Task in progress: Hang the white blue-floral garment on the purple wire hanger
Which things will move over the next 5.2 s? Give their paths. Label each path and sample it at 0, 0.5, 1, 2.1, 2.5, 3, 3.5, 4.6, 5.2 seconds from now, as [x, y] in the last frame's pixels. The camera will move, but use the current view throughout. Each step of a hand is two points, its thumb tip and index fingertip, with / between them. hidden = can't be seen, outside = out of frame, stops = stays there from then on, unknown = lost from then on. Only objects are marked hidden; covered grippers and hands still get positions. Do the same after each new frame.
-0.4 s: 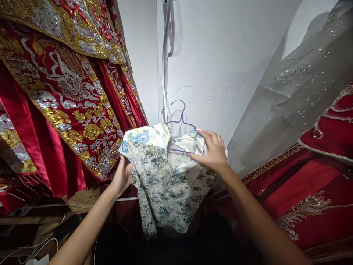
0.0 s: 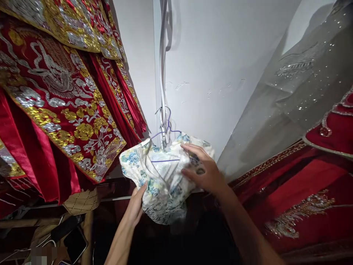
white blue-floral garment: [164, 179] [160, 178] [161, 183] [165, 177] [166, 172] [166, 170] [169, 177] [165, 168] [180, 208]
left hand: [147, 183]/[149, 180] [149, 188]/[154, 185] [138, 194]/[136, 190] [171, 200]/[172, 204] [170, 193]/[170, 197] [177, 209]/[178, 209] [171, 150]/[172, 152] [114, 155]/[115, 161] [185, 177]/[188, 178]
right hand: [184, 167]/[185, 145] [167, 189]/[169, 202] [175, 196]/[177, 208] [178, 165]/[174, 169] [175, 147]/[172, 152] [174, 150]/[172, 147] [173, 153]/[173, 150] [169, 173]/[172, 182] [191, 175]/[171, 176]

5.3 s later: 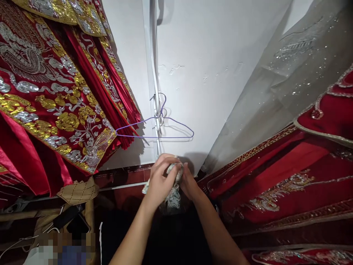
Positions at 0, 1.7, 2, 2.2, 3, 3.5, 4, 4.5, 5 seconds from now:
white blue-floral garment: [173, 194] [160, 176] [171, 168] [174, 170] [181, 159] [165, 199] [157, 171] [165, 161] [161, 162]
purple wire hanger: [157, 126] [173, 133] [165, 126] [161, 124] [176, 114] [170, 150] [138, 128] [161, 127] [157, 129]
left hand: [177, 163]/[179, 164] [139, 139]/[146, 131] [132, 134]/[140, 129] [130, 129]/[132, 128] [142, 120]/[143, 121] [173, 160]/[157, 159] [135, 121]/[135, 126] [158, 117]/[159, 120] [155, 121]/[155, 124]
right hand: [182, 163]/[163, 165] [185, 160]/[175, 153] [207, 143]/[205, 134] [206, 137]/[197, 142] [234, 133]/[225, 134] [161, 259]/[142, 228] [170, 204]/[162, 204] [175, 202]/[168, 204] [162, 166]/[164, 177]

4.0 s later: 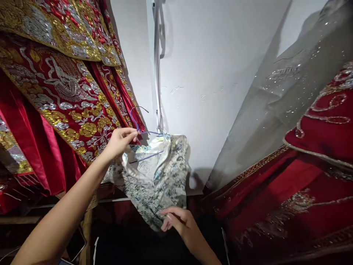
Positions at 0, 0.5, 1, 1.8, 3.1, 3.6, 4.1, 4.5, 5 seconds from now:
white blue-floral garment: [156, 180] [165, 172] [161, 173] [160, 173] [154, 171] [166, 183] [162, 204] [153, 192] [155, 184]
purple wire hanger: [141, 140] [161, 139] [157, 141] [152, 140] [152, 140] [152, 140] [152, 140] [152, 140] [163, 143]
left hand: [139, 133]/[139, 137] [159, 130]/[160, 133] [156, 133]/[157, 136] [160, 198]/[162, 201] [121, 169]/[126, 173] [155, 185]/[157, 189] [152, 208]/[149, 211] [130, 207]/[128, 213] [130, 168]/[134, 167]
right hand: [167, 216]/[159, 216] [173, 215]/[166, 218] [163, 178]/[164, 189] [160, 194]/[159, 204] [155, 187]/[152, 195] [169, 183]/[160, 184] [162, 193]/[156, 186] [161, 156]/[160, 149] [178, 162]/[183, 166]

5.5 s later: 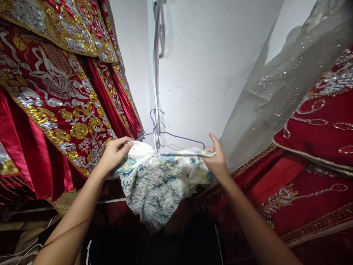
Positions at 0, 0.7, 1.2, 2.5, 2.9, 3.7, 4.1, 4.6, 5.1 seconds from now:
white blue-floral garment: [161, 180] [156, 185] [158, 171] [163, 180] [156, 216] [158, 173] [153, 175] [151, 177] [154, 177]
purple wire hanger: [165, 140] [158, 137] [152, 134] [154, 134] [129, 158] [176, 133] [156, 140] [161, 138] [161, 138]
left hand: [134, 145]/[136, 144] [127, 155]/[131, 154] [121, 142]/[120, 149] [129, 143]/[130, 144] [143, 150]/[144, 159] unknown
right hand: [194, 155]/[198, 141] [186, 142]/[196, 128] [190, 140]/[183, 134] [205, 146]/[192, 144] [172, 199]/[163, 185] [188, 153]/[193, 136] [168, 175]/[172, 156] [158, 191]/[160, 199] [169, 193]/[171, 202]

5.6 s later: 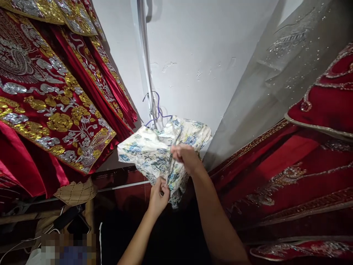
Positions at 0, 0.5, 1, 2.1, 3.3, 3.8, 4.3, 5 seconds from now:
white blue-floral garment: [163, 156] [158, 166] [152, 156] [162, 185] [162, 168] [172, 167] [162, 192] [143, 171]
purple wire hanger: [158, 119] [158, 119] [158, 119] [158, 119] [159, 128] [153, 124] [136, 144] [123, 139]
left hand: [169, 186]/[168, 188] [159, 141]/[160, 139] [111, 156]/[111, 162] [152, 185]/[151, 195] [135, 135]/[138, 133] [127, 136]/[128, 135] [144, 146]/[150, 142] [119, 130]/[118, 132]
right hand: [170, 148]/[171, 156] [160, 140]/[159, 147] [157, 169]/[158, 179] [170, 154]/[171, 154] [192, 145]/[199, 124] unknown

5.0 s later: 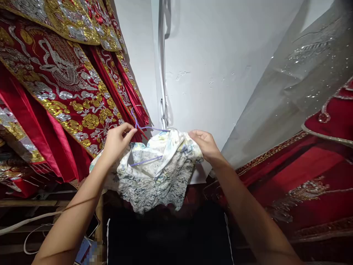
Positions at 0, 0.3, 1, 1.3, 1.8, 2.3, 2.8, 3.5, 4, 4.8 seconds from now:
white blue-floral garment: [154, 169] [169, 161] [168, 163] [158, 160] [166, 157] [172, 162] [165, 165] [166, 164] [168, 186] [155, 182]
purple wire hanger: [141, 138] [163, 121] [161, 130] stops
left hand: [136, 130]/[134, 133] [156, 110]/[155, 114] [150, 153]/[147, 151] [150, 159]/[148, 155] [170, 184]/[170, 183] [171, 184]/[171, 187] [159, 141]/[160, 134] [143, 170]/[142, 173] [171, 178]/[174, 176] [134, 177]/[134, 178]
right hand: [189, 133]/[188, 138] [212, 119]/[205, 121] [202, 152]/[210, 150] [162, 158]/[166, 166] [170, 175]/[169, 186] [167, 138]/[167, 145] [168, 139]/[166, 147] [172, 172]/[170, 182] unknown

